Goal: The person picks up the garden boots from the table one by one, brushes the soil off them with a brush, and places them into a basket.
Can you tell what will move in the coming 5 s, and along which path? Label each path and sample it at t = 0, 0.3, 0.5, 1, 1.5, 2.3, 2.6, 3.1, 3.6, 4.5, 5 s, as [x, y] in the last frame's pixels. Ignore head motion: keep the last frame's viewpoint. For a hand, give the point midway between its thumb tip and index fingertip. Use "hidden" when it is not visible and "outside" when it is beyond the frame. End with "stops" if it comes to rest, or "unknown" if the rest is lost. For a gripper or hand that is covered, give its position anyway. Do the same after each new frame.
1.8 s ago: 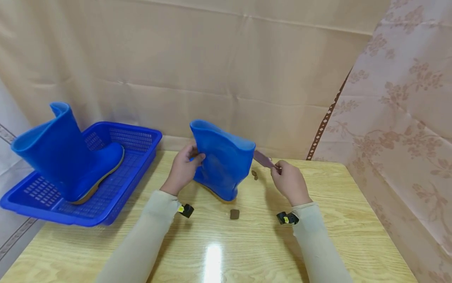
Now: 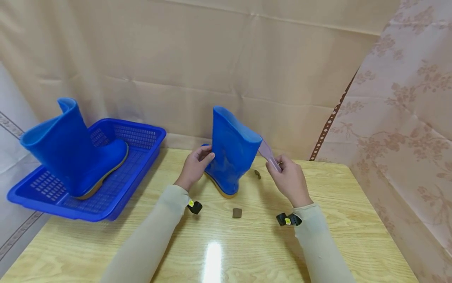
blue rubber boot: [230, 155] [231, 155] [232, 154] [230, 156] [228, 157] [229, 152] [227, 151] [204, 156] [205, 154] [217, 167] [219, 159]
elongated brown soil clump: hidden hidden hidden hidden hidden hidden [236, 149] [204, 156] [207, 150] [212, 162] [214, 152]
left hand: [214, 150] [215, 153] [216, 150] [215, 152] [219, 157] [236, 166] [224, 144] [189, 142] [192, 140] [202, 154] [203, 152]

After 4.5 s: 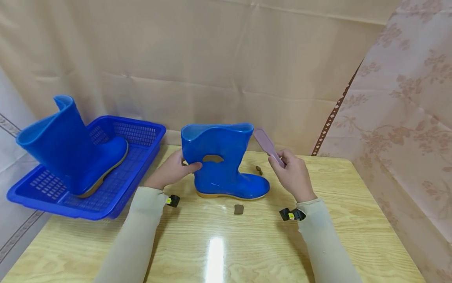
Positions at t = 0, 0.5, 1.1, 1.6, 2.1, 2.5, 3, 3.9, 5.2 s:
blue rubber boot: [218, 164] [219, 155] stops
mauve plastic brush: [269, 149] [269, 148] [269, 147] [269, 143] [259, 139] [258, 138] [239, 151] [231, 156] [236, 157]
elongated brown soil clump: [213, 159] [214, 148] [216, 145] [216, 146] [214, 144] [215, 145] [213, 146] hidden [211, 147]
right hand: [272, 160] [272, 160] [272, 158] [272, 154] [258, 150] [256, 151] [247, 159] [240, 161] [243, 162]

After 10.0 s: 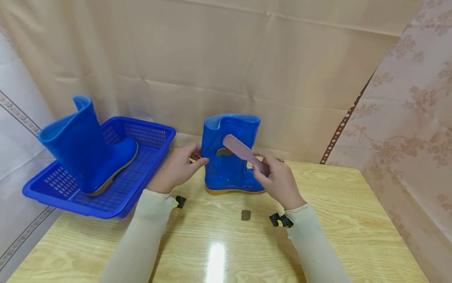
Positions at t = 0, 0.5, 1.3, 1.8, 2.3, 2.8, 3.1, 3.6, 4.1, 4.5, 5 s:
mauve plastic brush: [245, 154] [241, 159] [243, 156] [244, 161] [247, 164] [246, 161] [245, 159] [243, 168] [244, 157] [245, 161] [247, 169]
elongated brown soil clump: [224, 152] [222, 152] [219, 153] [225, 152] [230, 150] [225, 161] [221, 169] [240, 227] stops
right hand: [254, 161] [249, 164] [252, 161] [251, 166] [255, 168] [255, 164] [252, 163] [250, 172] [252, 162] [252, 164] [254, 173]

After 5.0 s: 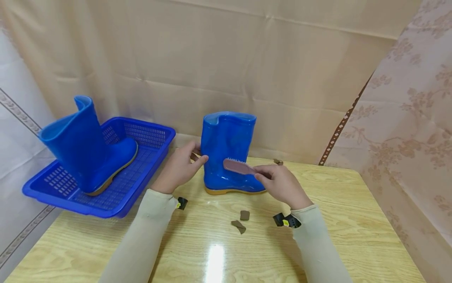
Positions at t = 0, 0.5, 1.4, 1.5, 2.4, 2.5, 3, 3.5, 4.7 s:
mauve plastic brush: [246, 170] [242, 159] [241, 166] [239, 165] [284, 174] [288, 177] [299, 188] [296, 192] [299, 205]
right hand: [253, 173] [250, 165] [249, 174] [249, 175] [294, 192] [298, 194] [305, 204] [300, 210] [280, 173]

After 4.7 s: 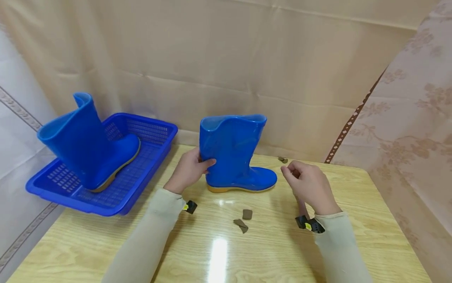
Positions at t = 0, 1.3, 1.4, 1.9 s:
blue rubber boot: [232, 158] [218, 147] [215, 144] [176, 123]
left hand: [214, 153] [200, 146] [199, 144] [155, 125]

